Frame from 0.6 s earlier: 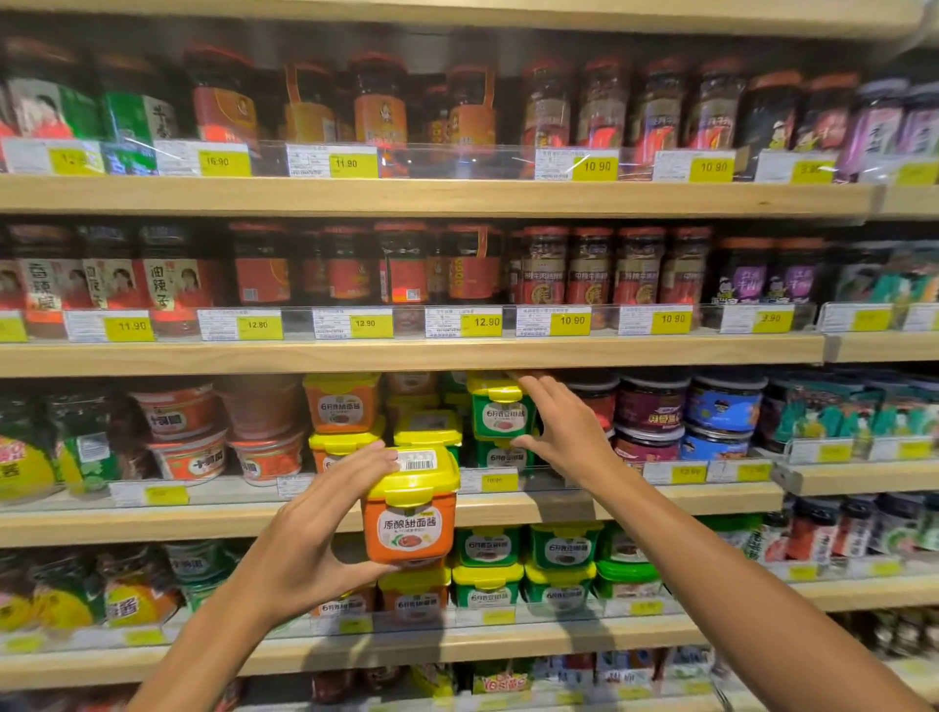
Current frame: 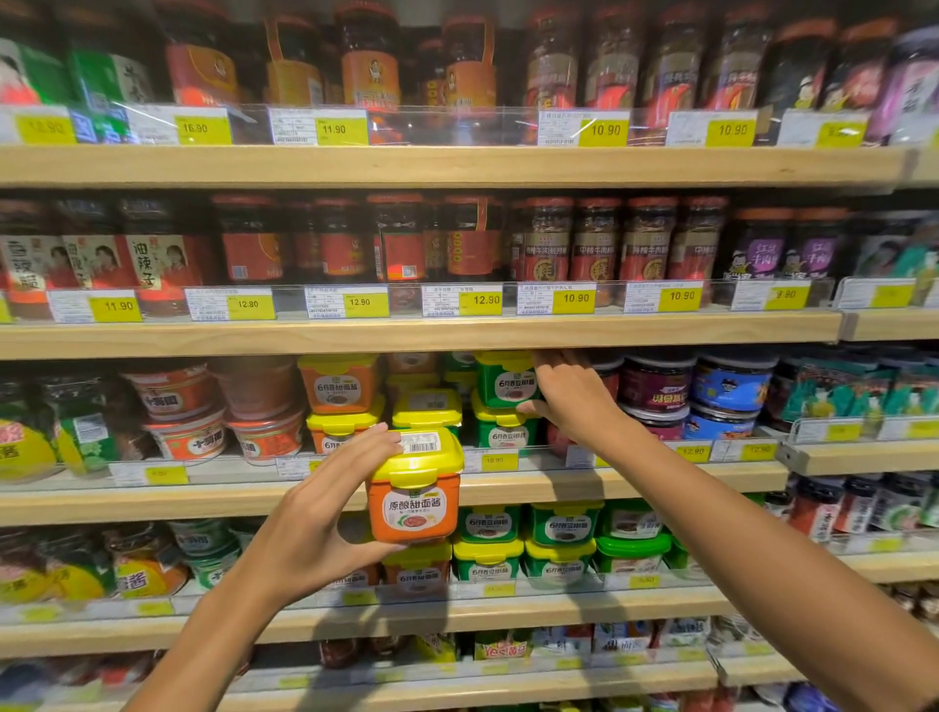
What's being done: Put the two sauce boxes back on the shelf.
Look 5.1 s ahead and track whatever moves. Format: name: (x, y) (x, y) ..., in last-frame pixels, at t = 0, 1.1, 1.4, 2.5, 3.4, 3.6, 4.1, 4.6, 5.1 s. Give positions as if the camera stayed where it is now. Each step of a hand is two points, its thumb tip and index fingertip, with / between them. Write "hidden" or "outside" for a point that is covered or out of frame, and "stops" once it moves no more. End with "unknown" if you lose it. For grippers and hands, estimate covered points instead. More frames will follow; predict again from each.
orange sauce box with yellow lid: (415, 489) (437, 441) (430, 409) (423, 394) stops
left hand: (409, 544)/(400, 437) (430, 491)/(418, 398) (420, 453)/(405, 369) (410, 435)/(376, 385) (415, 455)/(417, 429) (417, 453)/(416, 426) (414, 353)/(424, 319) (439, 281)/(439, 259) (417, 297)/(405, 269)
right hand: (520, 402)/(546, 377) (448, 470)/(473, 389) (443, 437)/(465, 369) (434, 413)/(467, 381) (427, 444)/(432, 412) (425, 445)/(431, 412) (470, 362)/(469, 320) (489, 280)/(490, 252) (459, 274)/(466, 261)

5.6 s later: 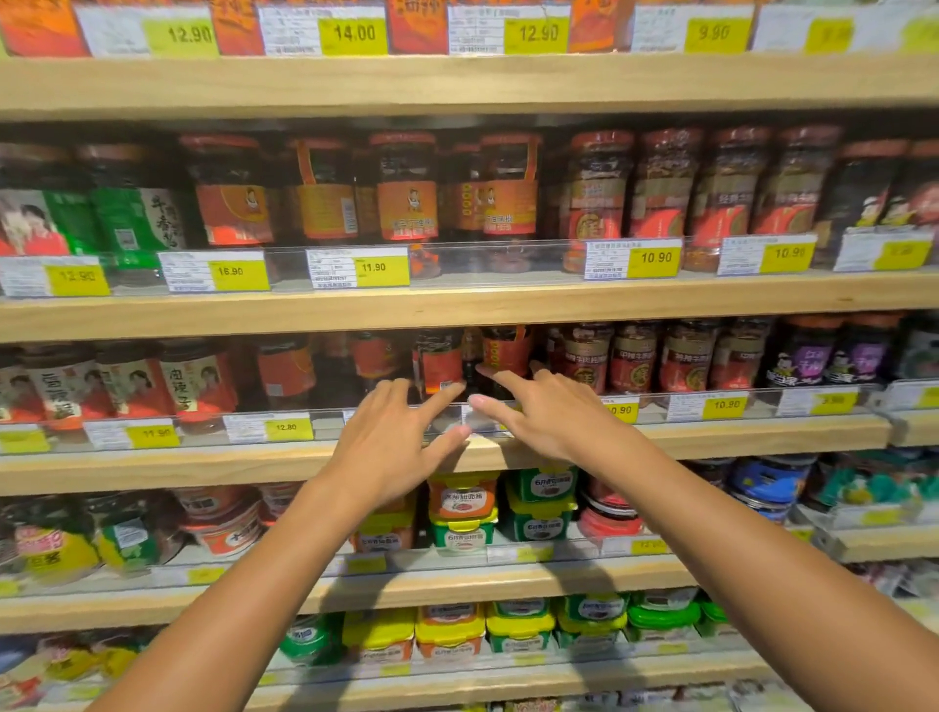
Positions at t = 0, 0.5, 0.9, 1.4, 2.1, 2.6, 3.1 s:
left hand: (467, 422)/(459, 373) (446, 425)/(442, 379) (320, 432)/(314, 396) (283, 425)/(295, 390) (291, 431)/(306, 390) (254, 374)/(280, 337) (322, 238)/(341, 197)
right hand: (476, 400)/(491, 368) (482, 412)/(497, 368) (394, 433)/(401, 384) (305, 415)/(342, 384) (280, 412)/(318, 379) (293, 340)/(311, 309) (326, 247)/(356, 221)

